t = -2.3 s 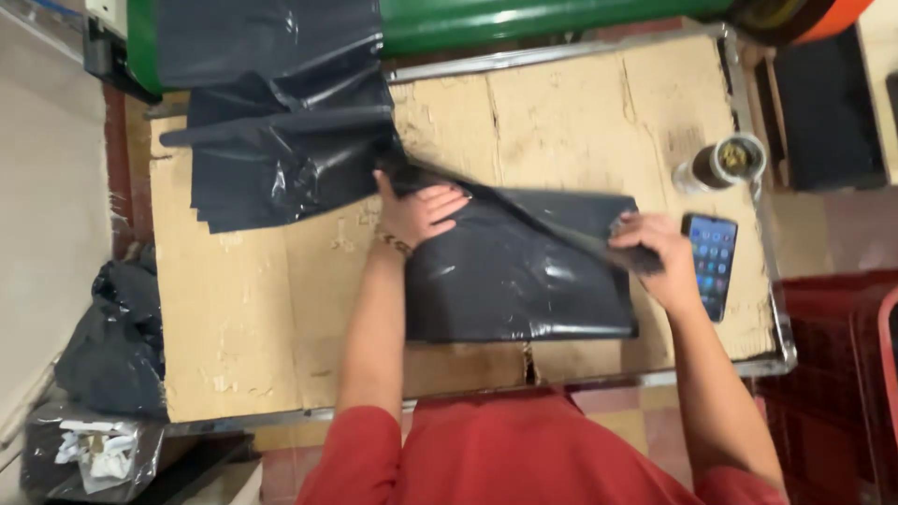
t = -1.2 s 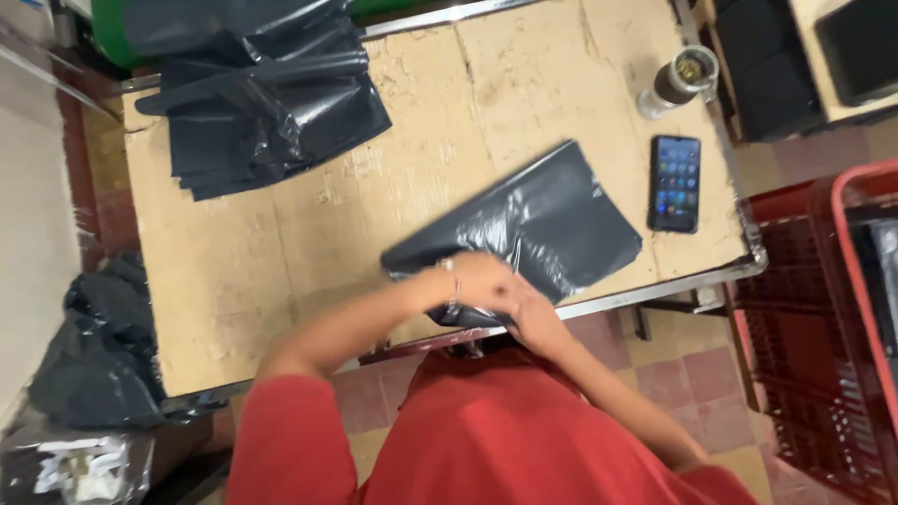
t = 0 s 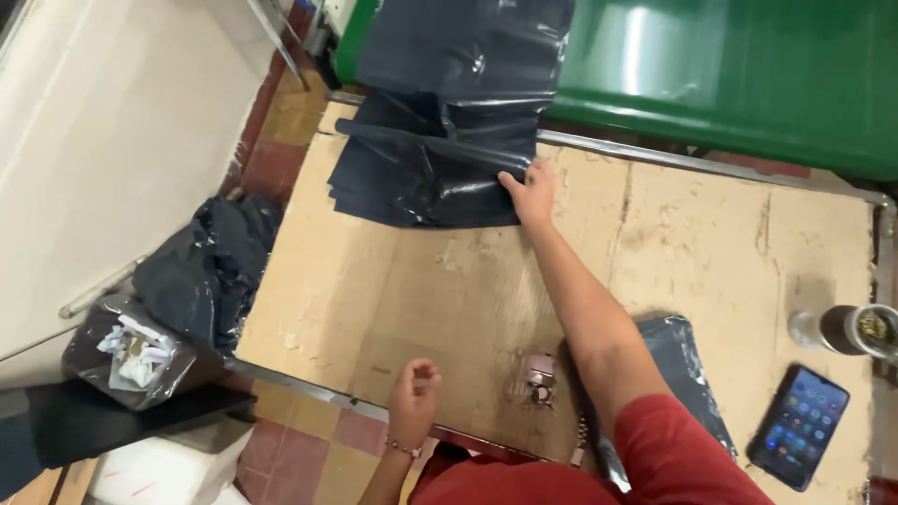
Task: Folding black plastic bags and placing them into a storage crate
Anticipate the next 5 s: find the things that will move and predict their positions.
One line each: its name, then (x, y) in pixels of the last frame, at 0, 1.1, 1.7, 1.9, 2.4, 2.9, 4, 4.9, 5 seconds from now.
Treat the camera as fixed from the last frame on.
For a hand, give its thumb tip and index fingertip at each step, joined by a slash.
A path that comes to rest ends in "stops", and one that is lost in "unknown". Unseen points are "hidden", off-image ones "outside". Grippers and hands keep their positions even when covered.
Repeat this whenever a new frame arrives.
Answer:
black plastic bag: (452, 98) (435, 261) (461, 248) (462, 253) (459, 249) (441, 277) (446, 243) (451, 261) (451, 270)
left hand: (439, 373)/(436, 364) (259, 368)/(259, 349) (347, 195)/(348, 170) (369, 198)/(366, 173) (356, 207)/(343, 187) (330, 353)/(312, 349) (371, 324)/(361, 309) (416, 235)/(434, 237) (377, 212)/(419, 225)
right hand: (502, 173)/(511, 174) (529, 414)/(529, 396) (557, 200)/(567, 205) (546, 193)/(555, 193) (532, 201)/(555, 188) (509, 408)/(521, 397) (517, 320)/(540, 312) (511, 173)/(516, 160) (501, 197)/(506, 190)

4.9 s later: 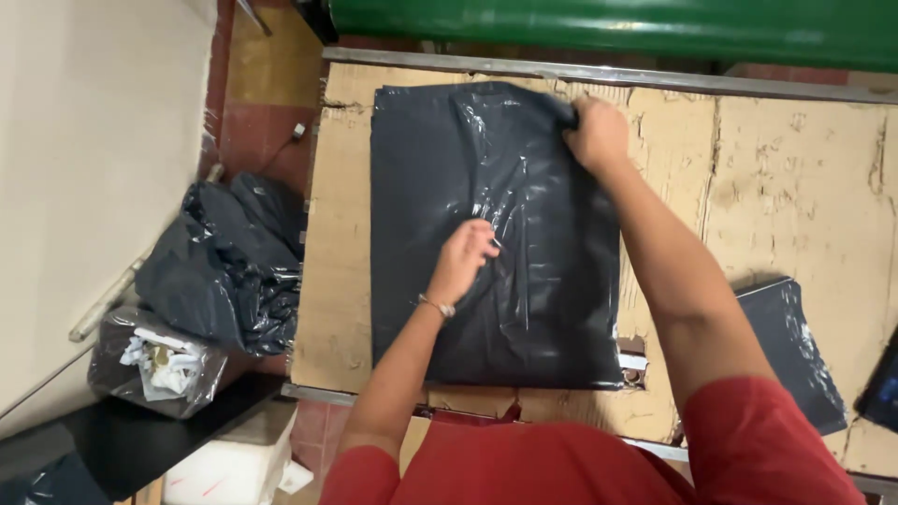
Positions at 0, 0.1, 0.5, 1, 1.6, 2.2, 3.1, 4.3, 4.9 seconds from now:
black plastic bag: (494, 236) (494, 249) (496, 305) (495, 313) (546, 319) (575, 357) (772, 385) hidden hidden
black plastic bag: hidden hidden hidden hidden hidden hidden hidden outside (521, 8)
black plastic bag: hidden hidden hidden hidden hidden hidden hidden outside (892, 42)
left hand: (470, 227)/(489, 225) (416, 203)/(466, 210) (384, 240)/(387, 234) (414, 385)/(411, 380) (472, 268)/(478, 263) (537, 340)/(522, 320) (753, 321)/(730, 294) (529, 78)/(549, 81) (487, 157)/(482, 168)
right hand: (570, 132)/(575, 114) (567, 168)/(576, 160) (591, 356)/(569, 342) (548, 390)/(538, 349) (564, 379)/(554, 386) (583, 392)/(581, 384) (777, 436)/(837, 445) (862, 182)/(821, 165) (774, 239)/(774, 242)

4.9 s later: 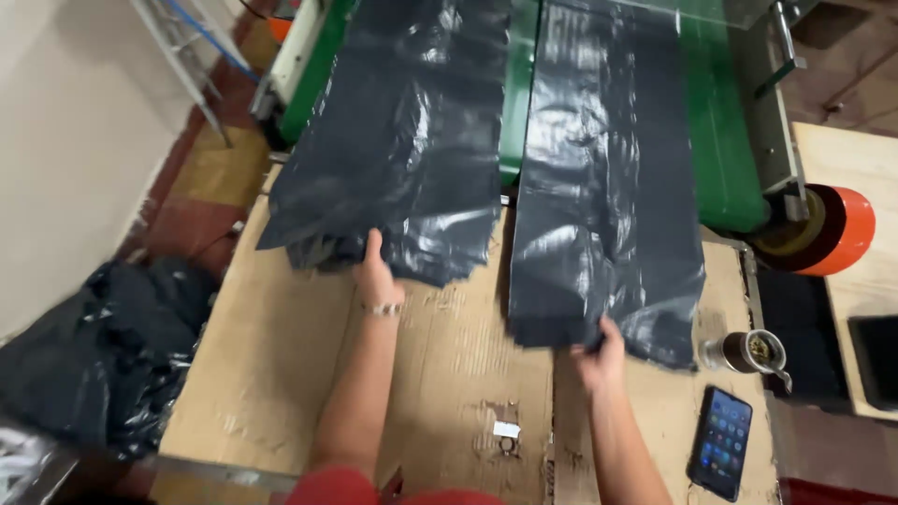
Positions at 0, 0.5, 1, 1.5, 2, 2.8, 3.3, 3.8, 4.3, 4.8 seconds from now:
black plastic bag: (400, 133) (377, 431) (365, 262) (363, 253) (359, 293) (361, 346) (358, 362) (352, 377) (339, 417) (368, 377)
black plastic bag: (606, 175) (572, 256) stops
left hand: (376, 229)/(377, 242) outside (292, 293)/(267, 266) (268, 342)/(262, 345) (326, 356)/(307, 330) (264, 271)/(295, 280) (292, 307)/(272, 290) (294, 416)/(281, 360) (318, 443)/(317, 452) (292, 366)/(285, 367)
right hand: (597, 315)/(599, 318) (473, 437)/(465, 441) (459, 243)/(471, 243) (477, 335)/(487, 335) (467, 311)/(487, 298) (439, 315)/(433, 311) (403, 434)/(419, 379) (406, 376)/(422, 336) outside/(320, 493) (408, 406)/(402, 412)

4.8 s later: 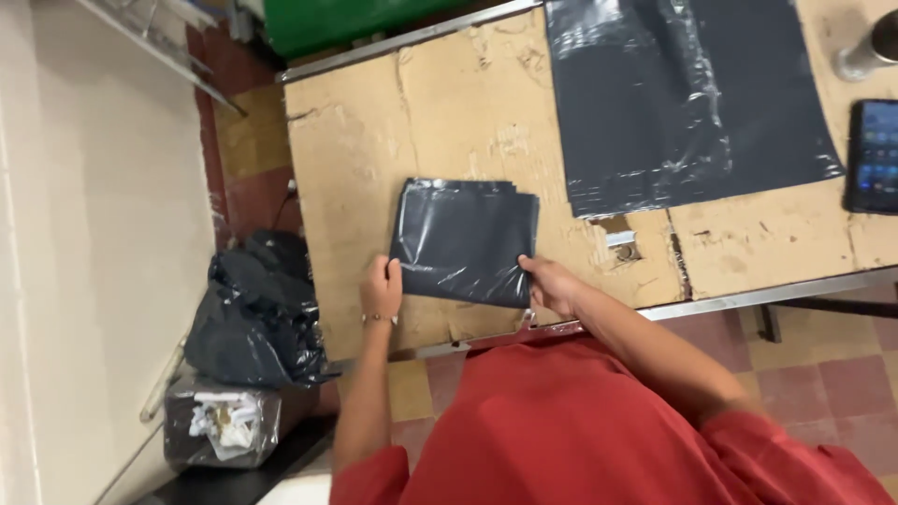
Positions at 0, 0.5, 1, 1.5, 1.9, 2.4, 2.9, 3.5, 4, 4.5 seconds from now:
black plastic bag: (464, 241) (412, 235) stops
black plastic bag: (688, 98) (688, 98) (670, 72) (675, 62) (674, 50) (698, 68) (723, 137) (617, 124) (626, 106) (654, 154)
left hand: (394, 260)/(390, 264) (430, 200)/(413, 183) (672, 169)/(673, 175) (677, 187)/(685, 193) (685, 232)/(673, 188) (590, 302)/(588, 290) (557, 145)/(570, 118) (509, 113)/(492, 114) (658, 149)/(643, 109) (567, 142)/(560, 140)
right hand: (511, 251)/(508, 261) (736, 157)/(745, 149) (761, 114)/(816, 99) (749, 116)/(806, 106) (798, 96)/(830, 56) outside outside (719, 22)/(729, 19) (682, 17)/outside (764, 117)/(773, 107)

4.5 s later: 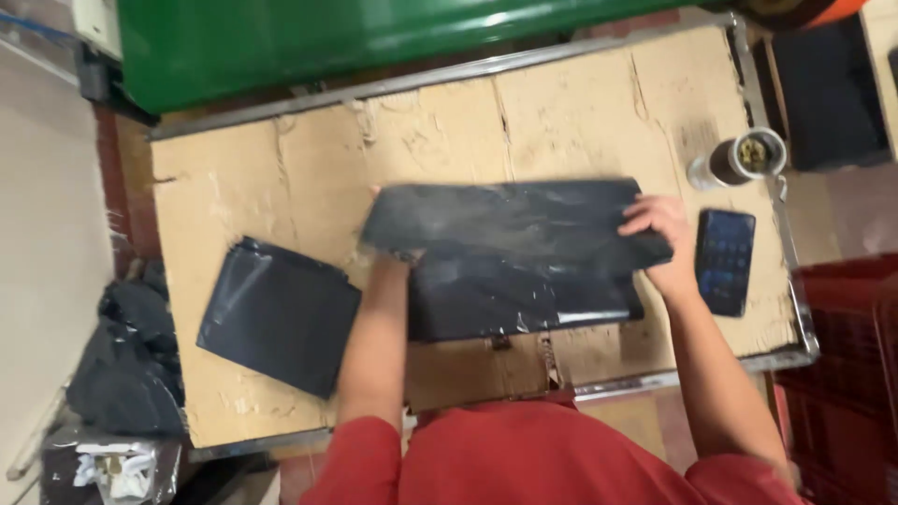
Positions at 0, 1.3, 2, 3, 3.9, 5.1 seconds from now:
black plastic bag: (519, 255) (541, 298) (601, 313) (283, 305) (579, 416) outside
left hand: (451, 222)/(447, 216) (521, 276)/(509, 299) (557, 281)/(553, 276) (253, 290)/(209, 273) outside (587, 433)/(577, 416)
right hand: (611, 235)/(619, 226) (551, 370)/(542, 354) (594, 348)/(592, 341) (289, 393)/(260, 370) (684, 496)/(690, 454) (743, 310)/(752, 283)

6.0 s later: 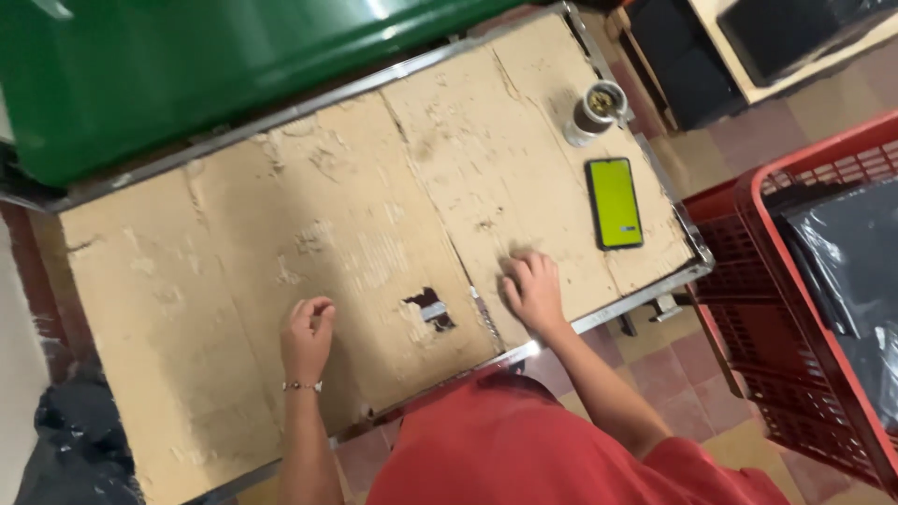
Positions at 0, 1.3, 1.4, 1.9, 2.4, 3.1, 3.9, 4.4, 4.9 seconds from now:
black plastic bag: hidden hidden hidden hidden outside (401, 119) (435, 275) (445, 214) (447, 203)
mate cup with metal straw: (596, 111) (633, 133) (647, 157) (685, 148) (684, 127) (609, 99) (601, 121) stops
left hand: (331, 307)/(330, 306) (399, 103)/(404, 113) (398, 88)/(404, 102) (393, 50)/(407, 69) (379, 44)/(394, 57) (375, 188)/(387, 188) (361, 357)/(371, 342) (371, 207)/(340, 192) (383, 332)/(372, 334)
right hand: (505, 279)/(508, 264) (600, 157)/(655, 92) (611, 183)/(667, 104) (655, 176)/(701, 89) (660, 156)/(694, 74) (592, 118)/(621, 79) (575, 320)/(589, 289) (541, 204)/(547, 202) (541, 210)/(544, 202)

